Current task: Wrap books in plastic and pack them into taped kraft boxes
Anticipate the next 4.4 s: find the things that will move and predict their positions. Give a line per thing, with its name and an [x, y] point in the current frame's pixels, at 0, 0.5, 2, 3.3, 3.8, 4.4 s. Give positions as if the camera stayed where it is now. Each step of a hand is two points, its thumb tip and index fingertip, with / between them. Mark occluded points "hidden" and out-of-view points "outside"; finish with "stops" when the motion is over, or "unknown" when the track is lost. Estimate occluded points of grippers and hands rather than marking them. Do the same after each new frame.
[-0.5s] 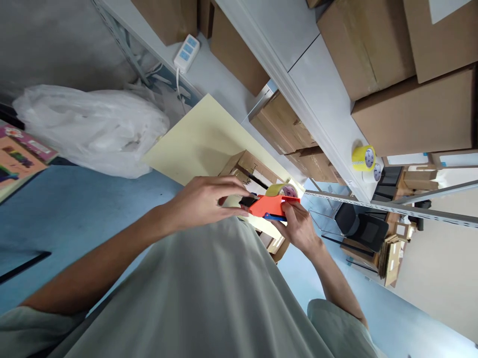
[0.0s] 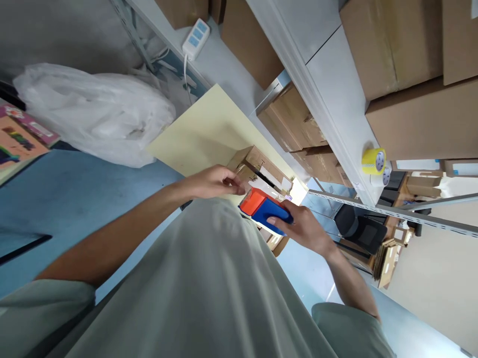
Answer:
blue and orange tape dispenser: [265, 210] [291, 174] [279, 170] [270, 186] [267, 189] [284, 210]
small kraft box with white labels: [259, 179] [259, 179] [259, 179] [272, 179] [247, 173] [249, 177]
left hand: [246, 189]/[242, 189] [237, 155]/[236, 149] [246, 175]/[254, 155] [244, 162]/[241, 162] [216, 150]/[212, 148] [220, 153]/[216, 150]
right hand: [270, 217]/[281, 218] [292, 171]/[301, 185] [275, 166]/[291, 180] [268, 185]/[273, 192] [263, 187]/[270, 195] [280, 208]/[284, 213]

